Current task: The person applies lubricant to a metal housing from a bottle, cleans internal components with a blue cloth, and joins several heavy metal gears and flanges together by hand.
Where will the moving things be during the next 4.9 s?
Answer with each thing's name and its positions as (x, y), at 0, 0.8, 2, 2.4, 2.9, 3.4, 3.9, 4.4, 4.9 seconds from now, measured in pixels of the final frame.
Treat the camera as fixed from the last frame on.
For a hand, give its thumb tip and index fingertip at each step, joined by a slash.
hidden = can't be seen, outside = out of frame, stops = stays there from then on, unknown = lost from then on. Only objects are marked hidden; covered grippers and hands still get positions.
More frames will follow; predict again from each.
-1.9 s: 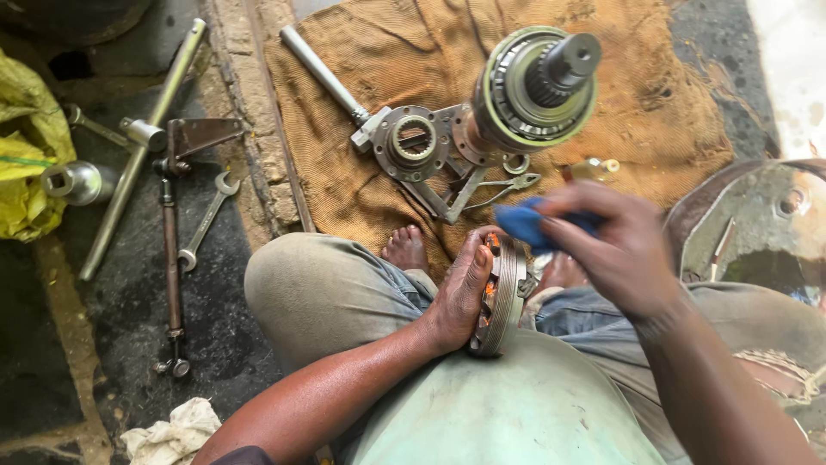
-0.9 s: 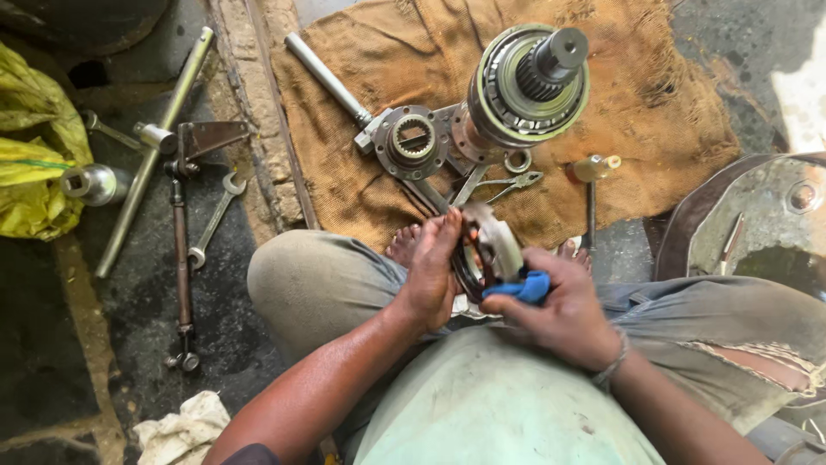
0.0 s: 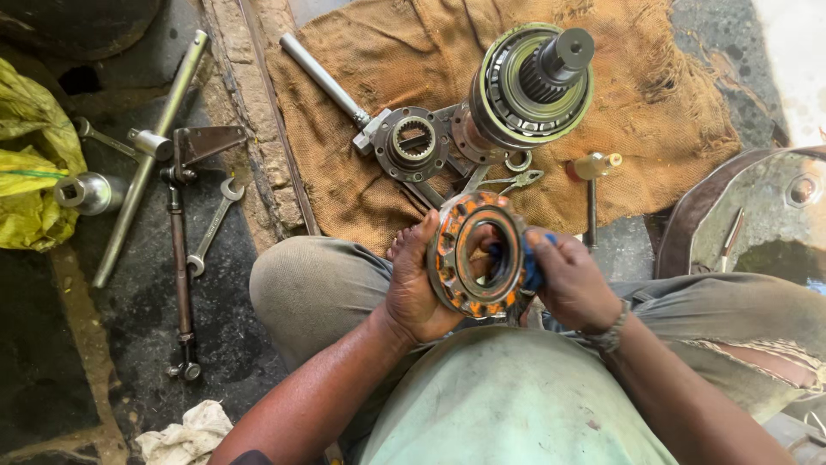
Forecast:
notched metal ring housing with orange face: (479, 254) (465, 248) (465, 232) (449, 252) (449, 254) (450, 249) stops
blue cloth: (534, 262) (554, 242) (654, 169) (554, 239) hidden hidden hidden hidden hidden
small lubricant bottle: (595, 165) (595, 165) (632, 140) (509, 232) (491, 240) (484, 237) (484, 238) (479, 239) (476, 240)
left hand: (430, 216)/(487, 218) (424, 216)/(477, 202) (440, 220)/(463, 194) (416, 252)/(437, 198) (422, 268)/(433, 190) (418, 254)/(434, 192) (414, 252)/(435, 193) stops
right hand: (534, 234)/(512, 243) (555, 217)/(550, 221) (612, 159)/(641, 140) (531, 238)/(525, 201) (527, 246)/(505, 211) (534, 236)/(510, 203) (530, 239)/(504, 206) stops

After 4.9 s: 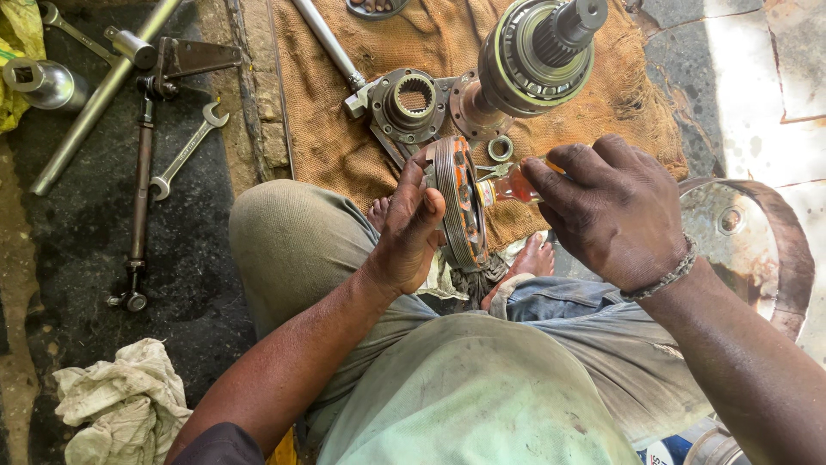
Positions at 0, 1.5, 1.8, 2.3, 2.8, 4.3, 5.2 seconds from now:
notched metal ring housing with orange face: (457, 203) (458, 200) (459, 202) (456, 202) (462, 208) (484, 217) (491, 178)
small lubricant bottle: (511, 186) (512, 188) (513, 190) (512, 191) (521, 200) (537, 209) (543, 186)
left hand: (427, 198)/(446, 149) (428, 197)/(447, 147) (429, 196)/(448, 147) (428, 196)/(445, 148) (454, 237)/(445, 137) (497, 296)/(444, 147) (514, 206)/(453, 135)
right hand: (542, 209)/(524, 166) (541, 208)/(525, 165) (542, 207)/(525, 167) (543, 209)/(525, 166) (546, 216)/(532, 174) (552, 240)/(549, 188) (535, 198)/(548, 191)

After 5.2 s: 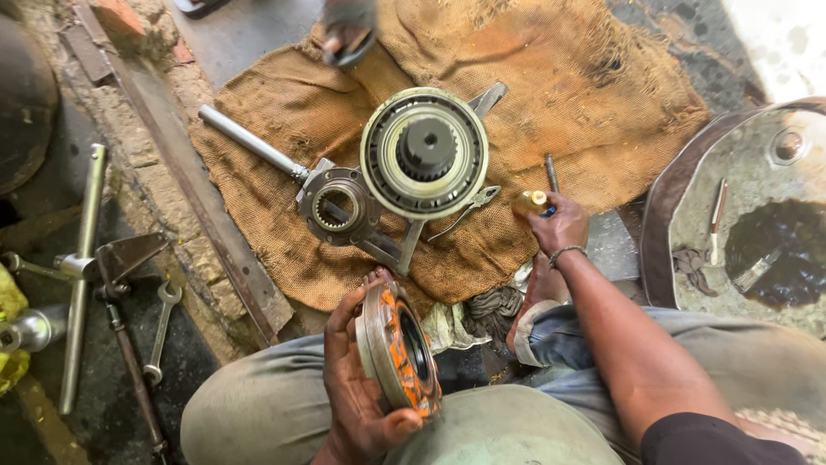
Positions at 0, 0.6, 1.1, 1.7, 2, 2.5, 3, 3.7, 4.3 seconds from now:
notched metal ring housing with orange face: (400, 351) (385, 372) (378, 417) (377, 413) (371, 399) (374, 371) (379, 372) (372, 370) (378, 360)
blue cloth: (549, 211) (610, 216) (578, 291) outside outside (467, 456) (478, 464) (439, 434) hidden
small lubricant bottle: (530, 203) (527, 239) stops
left hand: (414, 418)/(360, 287) (375, 443)/(359, 285) outside/(370, 308) outside/(352, 313) (343, 450)/(352, 304) (317, 355)/(378, 314) (352, 404)/(377, 325) (324, 367)/(375, 303) (351, 413)/(377, 306)
right hand: (531, 211)/(543, 196) (600, 207)/(606, 196) (467, 368)/(409, 338) (458, 447)/(398, 406) outside/(384, 407) (424, 452)/(388, 387) (439, 453)/(390, 390) (390, 429)/(375, 391) (439, 375)/(395, 346)

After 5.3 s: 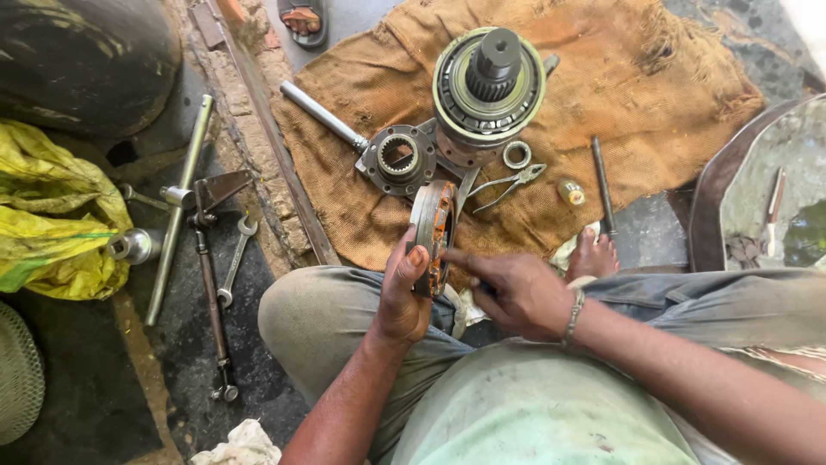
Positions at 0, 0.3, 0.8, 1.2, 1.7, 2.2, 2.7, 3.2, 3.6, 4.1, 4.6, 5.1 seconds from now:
notched metal ring housing with orange face: (434, 239) (428, 237) (417, 232) (423, 237) (427, 240) (434, 256) (432, 246) (466, 247) (522, 84) (498, 101) stops
blue cloth: hidden (501, 302) (484, 320) (486, 314) (489, 307) (517, 299) (503, 319) (534, 280) (592, 144) (571, 142) (567, 141) (561, 133)
left hand: (415, 256)/(438, 218) (406, 263)/(434, 224) (377, 251)/(420, 217) (396, 257)/(428, 220) (392, 264)/(431, 221) (360, 246)/(469, 232) (375, 253)/(458, 218) (379, 228)/(481, 223) (398, 81)/(447, 37) (413, 104)/(446, 79) (423, 110)/(443, 89) (459, 191)/(428, 76)
right hand: (476, 287)/(442, 249) (477, 260)/(436, 243) (458, 302)/(420, 253) (491, 260)/(440, 228) (473, 309)/(440, 261) (485, 317)/(459, 257) (476, 278)/(443, 234) (494, 323)/(509, 192) (526, 194)/(568, 58) (524, 189)/(547, 73) (523, 187)/(541, 75) (529, 177)/(539, 65)

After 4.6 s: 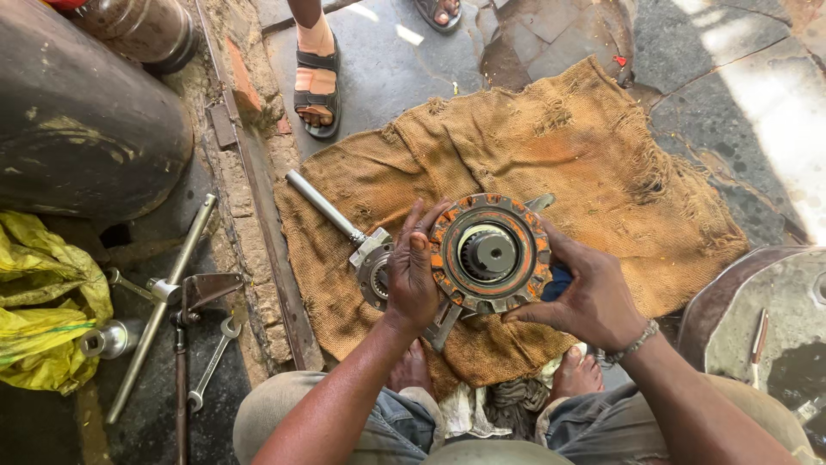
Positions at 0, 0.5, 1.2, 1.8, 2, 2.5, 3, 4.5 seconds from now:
notched metal ring housing with orange face: (489, 253) (487, 244) (485, 242) (482, 241) (482, 242) (485, 245) (504, 237) (504, 237)
blue cloth: (558, 282) (553, 267) (550, 262) (548, 262) (547, 261) (549, 265) (545, 389) (324, 328)
splined steel flange with bolt holes: (377, 278) (377, 278) (377, 278) (377, 278) (377, 278) (377, 278) (377, 278) (398, 286)
left hand: (421, 238)/(444, 210) (449, 313)/(431, 198) (460, 304)/(432, 198) (461, 303)/(433, 195) (460, 305)/(433, 197) (462, 309)/(429, 194) (447, 377)/(429, 324) (326, 324)/(329, 321)
right hand: (512, 319)/(537, 215) (520, 304)/(535, 200) (516, 299)/(534, 197) (512, 299)/(526, 200) (513, 299)/(525, 200) (516, 299)/(537, 197) (530, 337)/(518, 344) (394, 319)/(413, 251)

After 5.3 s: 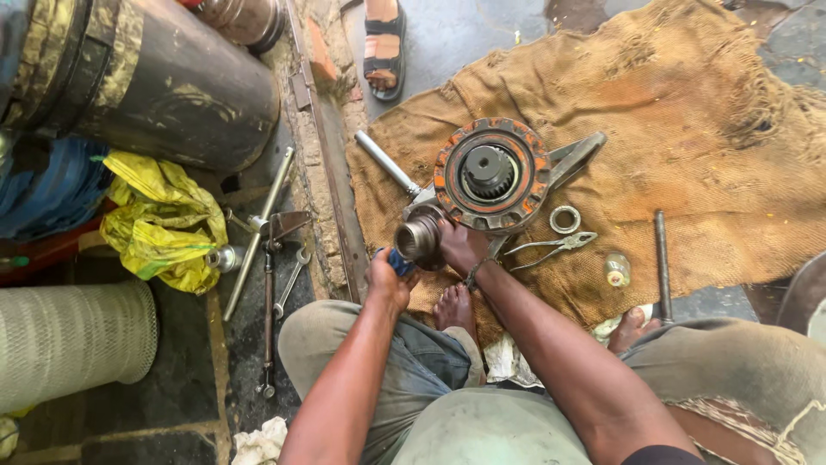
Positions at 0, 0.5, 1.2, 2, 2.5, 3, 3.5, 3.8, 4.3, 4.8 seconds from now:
blue cloth: (399, 262) (375, 256) (324, 244) (350, 263) (356, 269) (356, 264) (354, 253) (366, 263) (369, 260) (380, 257)
splined steel flange with bolt holes: (421, 238) (398, 241) (382, 241) (406, 263) (411, 264) (400, 266) (414, 274) (420, 304) (471, 254) (476, 148)
left hand: (381, 243)/(395, 241) (333, 237)/(372, 219) (322, 240)/(353, 221) (366, 262)/(371, 277) (373, 272)/(376, 281) (371, 265)/(375, 278) (356, 262)/(368, 262) (359, 268)/(397, 269) (366, 245)/(378, 252) (397, 251)/(397, 248)
right hand: (431, 231)/(442, 226) (432, 221)/(425, 224) (394, 329)/(377, 290) (406, 301)/(418, 255) (418, 287)/(420, 270) (404, 306)/(386, 281) (451, 285)/(454, 265) (474, 300)/(461, 284) (502, 279)/(493, 259) (488, 187)/(469, 168)

